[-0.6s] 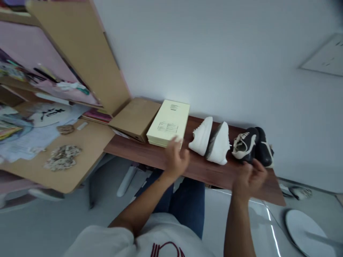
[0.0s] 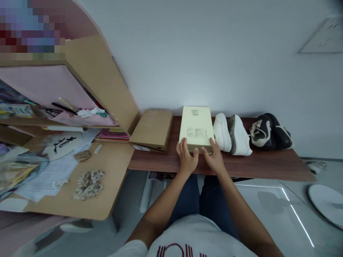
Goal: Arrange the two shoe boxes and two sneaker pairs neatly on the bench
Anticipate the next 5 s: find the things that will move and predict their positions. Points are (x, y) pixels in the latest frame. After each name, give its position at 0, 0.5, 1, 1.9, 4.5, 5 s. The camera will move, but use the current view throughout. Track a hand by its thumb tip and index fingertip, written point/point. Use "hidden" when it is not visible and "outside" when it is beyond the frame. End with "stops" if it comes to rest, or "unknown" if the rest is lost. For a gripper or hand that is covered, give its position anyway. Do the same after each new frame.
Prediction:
brown shoe box: (153, 130) (155, 129) (155, 130) (157, 129) (159, 123) (154, 125)
left hand: (196, 151)/(187, 139) (136, 139)/(137, 139) (132, 142)/(132, 139) (141, 131)/(144, 131) (143, 136)/(146, 136) (135, 131)/(133, 128)
right hand: (203, 150)/(210, 140) (159, 147)/(167, 136) (167, 142)/(178, 133) (163, 129)/(175, 125) (168, 124)/(171, 117) unknown

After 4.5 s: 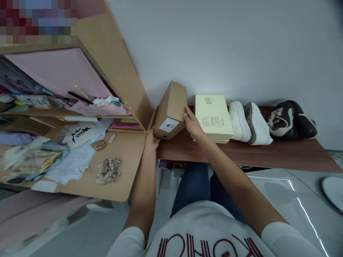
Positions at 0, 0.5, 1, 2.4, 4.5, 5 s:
pale yellow shoe box: (213, 118) (213, 118) (213, 118) (210, 117) (205, 121) (203, 119)
left hand: (155, 125)/(158, 125) (147, 120)/(144, 118) (151, 121)/(148, 119) (193, 125)/(196, 127) (190, 128)/(185, 125) (189, 130)/(186, 126)

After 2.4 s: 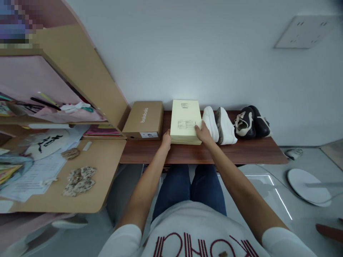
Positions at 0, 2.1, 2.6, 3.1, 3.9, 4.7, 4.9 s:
pale yellow shoe box: (186, 121) (181, 125) (180, 123) stops
white sneaker: (226, 127) (226, 127) (226, 127) (226, 127) (225, 126) (223, 123) (220, 122)
left hand: (170, 129)/(173, 131) (165, 133)/(162, 130) (166, 135)/(163, 131) (167, 136)/(161, 132) unknown
right hand: (195, 125)/(200, 119) (198, 129)/(189, 129) unknown

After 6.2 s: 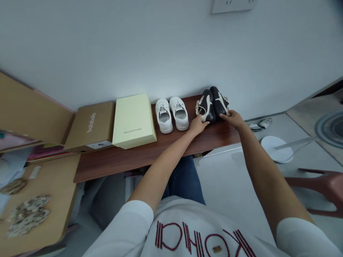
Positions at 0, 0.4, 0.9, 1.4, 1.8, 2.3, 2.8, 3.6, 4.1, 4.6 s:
brown shoe box: (91, 126) (91, 126) (91, 126) (91, 126) (91, 126) (91, 126) (78, 124) (91, 129) stops
pale yellow shoe box: (133, 121) (133, 121) (133, 121) (133, 121) (133, 121) (133, 121) (133, 121) (137, 121) (140, 117) (131, 123)
black sneaker with cream laces: (205, 106) (204, 106) (197, 105) (199, 104) (199, 108) stops
black sneaker with cream laces: (220, 103) (221, 102) (214, 102) (213, 102) (215, 106) stops
left hand: (209, 123)/(204, 117) (209, 122)/(206, 119) (206, 119)/(205, 116) (207, 119)/(207, 114) (190, 146)/(192, 137) (66, 166)/(72, 164) (77, 129)/(35, 128) (128, 141)/(118, 134) (163, 136)/(164, 128) (158, 144)/(162, 134)
right hand: (219, 115)/(223, 115) (218, 119)/(224, 113) (217, 120)/(216, 112) (216, 117)/(214, 111) (202, 133)/(201, 125) (121, 163)/(118, 157) (98, 155)/(101, 147) (150, 131)/(152, 129) (161, 135)/(161, 131) (152, 137)/(151, 134)

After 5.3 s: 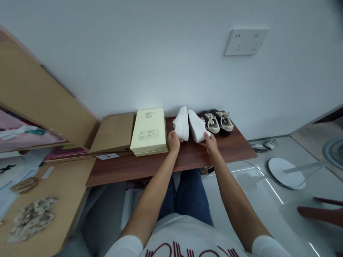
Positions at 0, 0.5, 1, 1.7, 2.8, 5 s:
pale yellow shoe box: (150, 131) (150, 131) (150, 131) (150, 131) (162, 133) (162, 131)
white sneaker: (198, 127) (198, 130) (198, 130) (200, 129) (201, 134) (201, 134)
left hand: (172, 134)/(177, 135) (221, 134)/(220, 129) (223, 134)/(215, 127) (193, 137)/(186, 127) (155, 156)/(145, 147) (91, 144)/(103, 142)
right hand: (204, 134)/(205, 137) (223, 130)/(226, 128) (237, 129)/(240, 129) (197, 145)/(202, 136) (171, 143)/(178, 137) (125, 141)/(135, 135)

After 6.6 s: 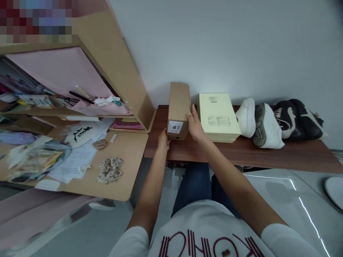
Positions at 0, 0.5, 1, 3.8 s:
brown shoe box: (179, 111) (166, 113) (168, 117) (173, 115)
left hand: (166, 129)/(168, 129) (148, 124)/(146, 122) (151, 125)/(148, 122) (205, 125)/(200, 119)
right hand: (188, 112)/(193, 105) (183, 122)/(182, 120) (182, 127)/(181, 126) unknown

